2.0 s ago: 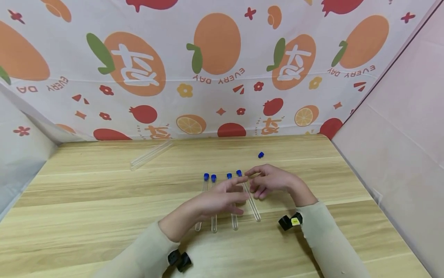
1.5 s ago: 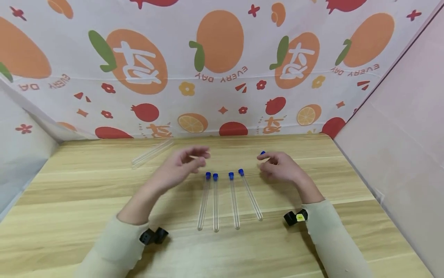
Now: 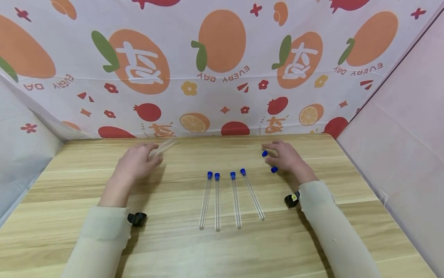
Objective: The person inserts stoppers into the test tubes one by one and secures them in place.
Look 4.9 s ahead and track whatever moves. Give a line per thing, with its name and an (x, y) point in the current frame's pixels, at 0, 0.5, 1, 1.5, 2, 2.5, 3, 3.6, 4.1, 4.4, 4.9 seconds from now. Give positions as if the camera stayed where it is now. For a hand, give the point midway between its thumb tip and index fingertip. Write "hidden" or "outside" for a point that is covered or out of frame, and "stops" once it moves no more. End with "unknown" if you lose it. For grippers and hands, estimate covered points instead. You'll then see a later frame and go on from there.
clear test tube: (157, 154) (159, 154) (163, 160) (165, 168) (175, 160) (202, 159) (224, 176) (229, 176) (233, 176) (232, 174) (227, 166)
blue stopper: (264, 154) (265, 154) (265, 155) (266, 156) (269, 150) (259, 146) (250, 148) (245, 152) (248, 147) (246, 147) (244, 142)
left hand: (148, 152) (148, 155) (147, 162) (144, 168) (155, 164) (181, 164) (201, 176) (207, 177) (213, 177) (215, 176) (216, 170)
right hand: (253, 152) (251, 155) (252, 155) (253, 156) (255, 151) (243, 147) (237, 149) (232, 150) (234, 145) stops

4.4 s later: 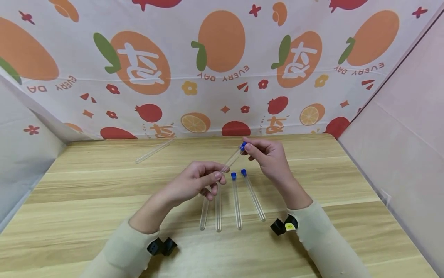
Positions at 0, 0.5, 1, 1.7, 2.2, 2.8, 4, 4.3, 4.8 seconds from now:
clear test tube: (224, 170) (224, 166) (224, 170) (222, 171) (222, 171) (224, 174) (199, 182) (195, 187) (194, 194)
blue stopper: (244, 145) (243, 142) (242, 145) (241, 147) (242, 148) (237, 146) (207, 153) (203, 160) (202, 167)
left hand: (214, 174) (214, 168) (216, 170) (214, 171) (215, 172) (216, 173) (189, 177) (186, 183) (185, 188)
right hand: (232, 143) (231, 141) (232, 145) (230, 148) (230, 149) (226, 145) (196, 175) (193, 181) (191, 185)

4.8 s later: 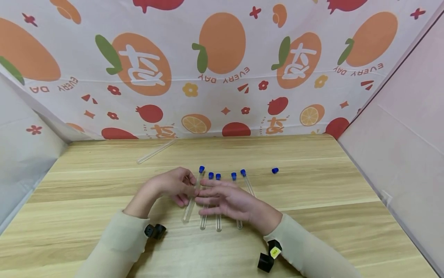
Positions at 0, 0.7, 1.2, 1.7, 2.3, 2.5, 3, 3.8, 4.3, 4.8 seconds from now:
clear test tube: (156, 152) (156, 152) (156, 152) (156, 152) (156, 152) (159, 150) (161, 154) (160, 160) (166, 156) (180, 154)
blue stopper: (275, 170) (275, 170) (275, 170) (275, 170) (275, 170) (275, 170) (276, 169) (275, 168) (272, 165) (265, 159)
left hand: (185, 190) (185, 189) (178, 167) (153, 151) (151, 154) (152, 156) (149, 165) (145, 158) (153, 160) (168, 160)
right hand: (191, 187) (191, 187) (205, 167) (239, 157) (260, 170) (261, 172) (262, 173) (262, 173) (259, 170) (250, 163)

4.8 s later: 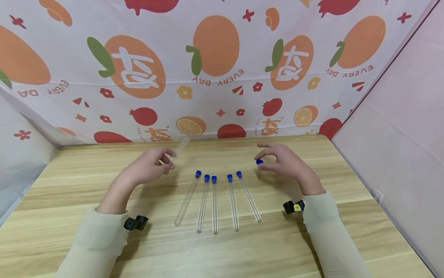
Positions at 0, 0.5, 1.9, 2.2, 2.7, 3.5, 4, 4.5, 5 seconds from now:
clear test tube: (174, 157) (193, 164) (219, 184) (221, 185) (224, 186) (224, 181) (223, 179) (222, 177) (220, 178)
blue stopper: (259, 161) (252, 154) (243, 150) (241, 152) (239, 154) (241, 151) (239, 149) (238, 149) (239, 153)
left hand: (162, 163) (183, 169) (208, 188) (209, 190) (212, 190) (214, 183) (217, 181) stops
right hand: (245, 164) (238, 155) (231, 149) (229, 151) (228, 154) (230, 150) (231, 149) (229, 150) (230, 154)

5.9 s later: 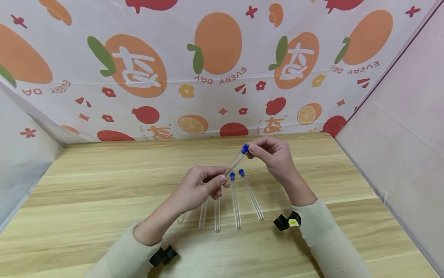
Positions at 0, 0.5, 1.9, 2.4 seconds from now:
clear test tube: (223, 176) (230, 185) (261, 187) (265, 190)
blue stopper: (246, 149) (242, 152) (255, 157) (257, 164)
left hand: (218, 175) (226, 185) (247, 181) (251, 183)
right hand: (238, 148) (232, 153) (252, 177) (256, 181)

